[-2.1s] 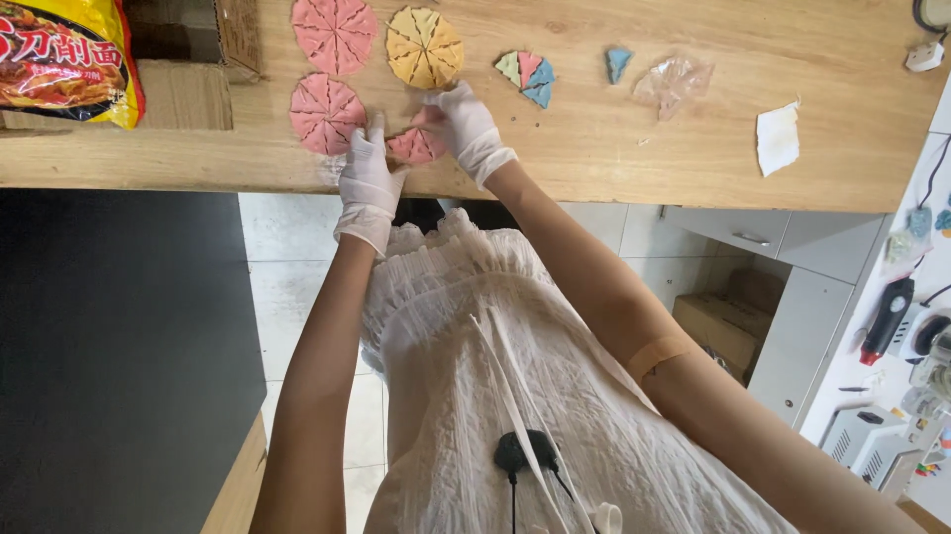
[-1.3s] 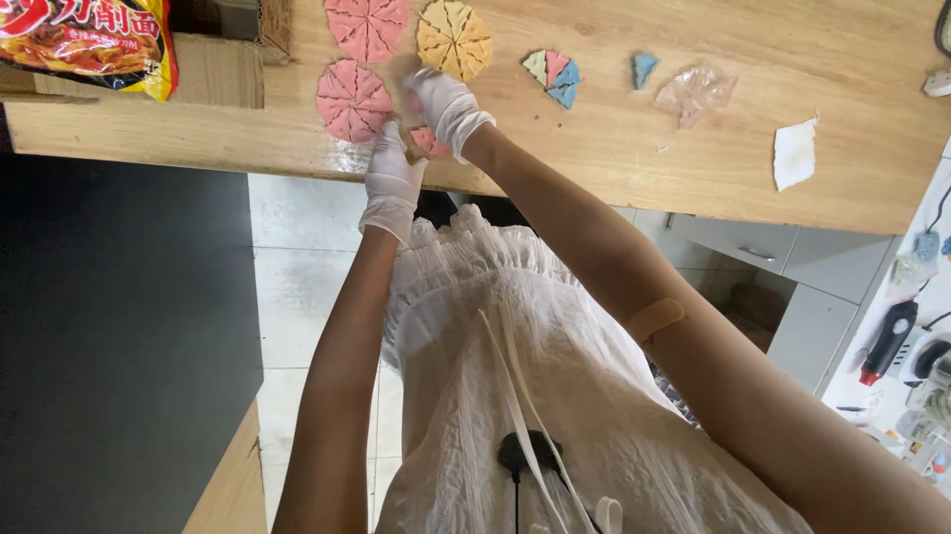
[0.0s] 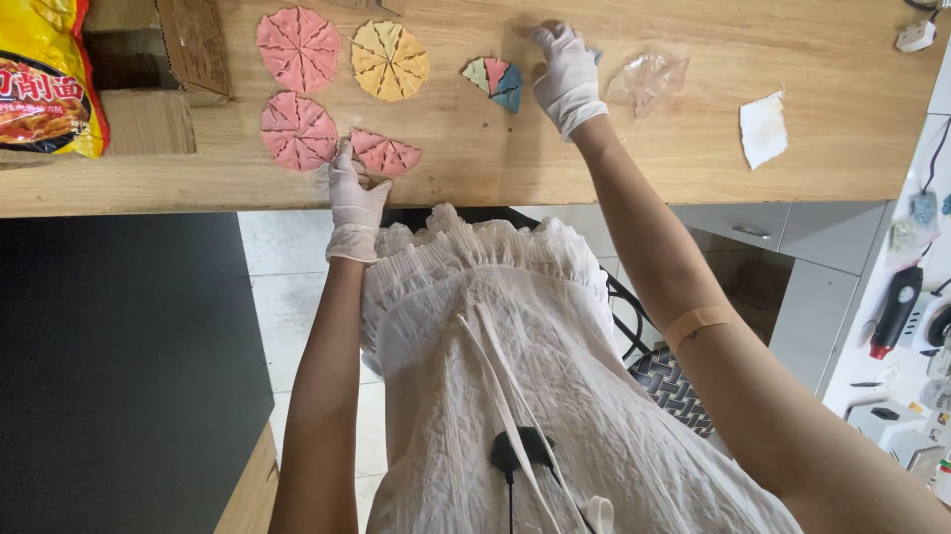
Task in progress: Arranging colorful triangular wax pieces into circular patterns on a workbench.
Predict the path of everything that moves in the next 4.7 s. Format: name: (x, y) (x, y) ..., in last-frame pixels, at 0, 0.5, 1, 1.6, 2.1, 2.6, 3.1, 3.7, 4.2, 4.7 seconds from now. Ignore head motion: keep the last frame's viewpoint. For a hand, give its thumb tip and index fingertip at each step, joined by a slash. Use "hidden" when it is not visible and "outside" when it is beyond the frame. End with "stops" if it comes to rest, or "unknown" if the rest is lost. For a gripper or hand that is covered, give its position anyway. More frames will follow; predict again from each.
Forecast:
blue triangular wax piece: (596, 56) (542, 97) (509, 139) (512, 145) (518, 139) hidden hidden (537, 141) (600, 155) (569, 130)
left hand: (391, 185)/(346, 137) (444, 168)/(419, 139) (503, 144)/(499, 115) (506, 147)/(500, 120) (500, 137)/(502, 140) (516, 136)/(512, 134) (519, 137)/(522, 135) (492, 121)/(505, 128) (460, 130)/(484, 130) (464, 138)/(502, 142)
right hand: (542, 69)/(533, 32) (533, 115)/(548, 79) (508, 155)/(517, 142) (521, 152)/(527, 138) (530, 160)/(532, 146) (528, 160)/(535, 146) (533, 161)/(540, 154) (561, 148)/(566, 145) (613, 157)/(620, 161) (546, 162)/(572, 114)

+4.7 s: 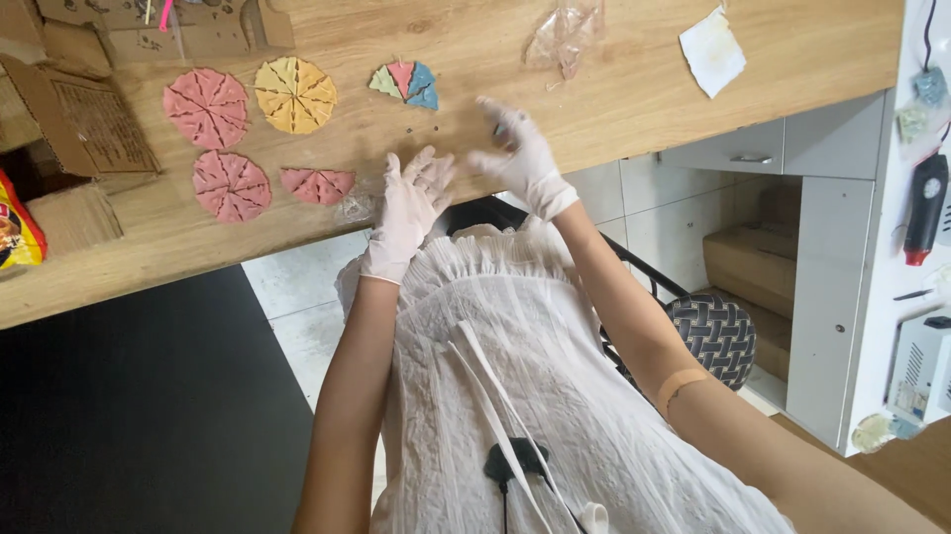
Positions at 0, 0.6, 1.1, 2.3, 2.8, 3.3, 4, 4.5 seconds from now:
pale green triangular wax piece: (385, 82) (385, 82) (383, 83) (272, 152) (270, 156) (272, 157) (279, 148) (293, 147)
pink triangular wax piece: (401, 74) (401, 74) (401, 74) (401, 74) (401, 74) (396, 70) (305, 142) (302, 135)
left hand: (389, 155)/(433, 148) (401, 185)/(432, 181) (317, 247)/(345, 227) (258, 220)/(268, 205) (257, 216)/(267, 203) (261, 217)/(269, 205) (275, 158)/(251, 127) (286, 151)/(278, 124)
right hand: (467, 160)/(480, 105) (600, 89)/(635, 60) (412, 86)/(395, 40) (283, 139)/(276, 131) (273, 140)/(267, 136) (376, 82)/(380, 68) (294, 154)/(273, 127) (302, 139)/(284, 111)

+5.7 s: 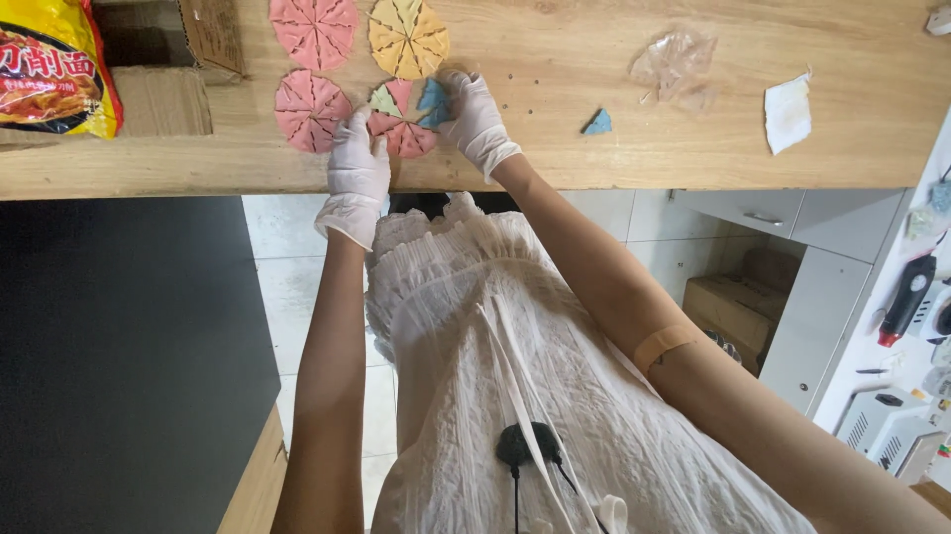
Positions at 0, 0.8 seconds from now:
left hand: (384, 137)/(367, 106) (429, 165)/(361, 87)
right hand: (436, 120)/(437, 76) (424, 138)/(432, 100)

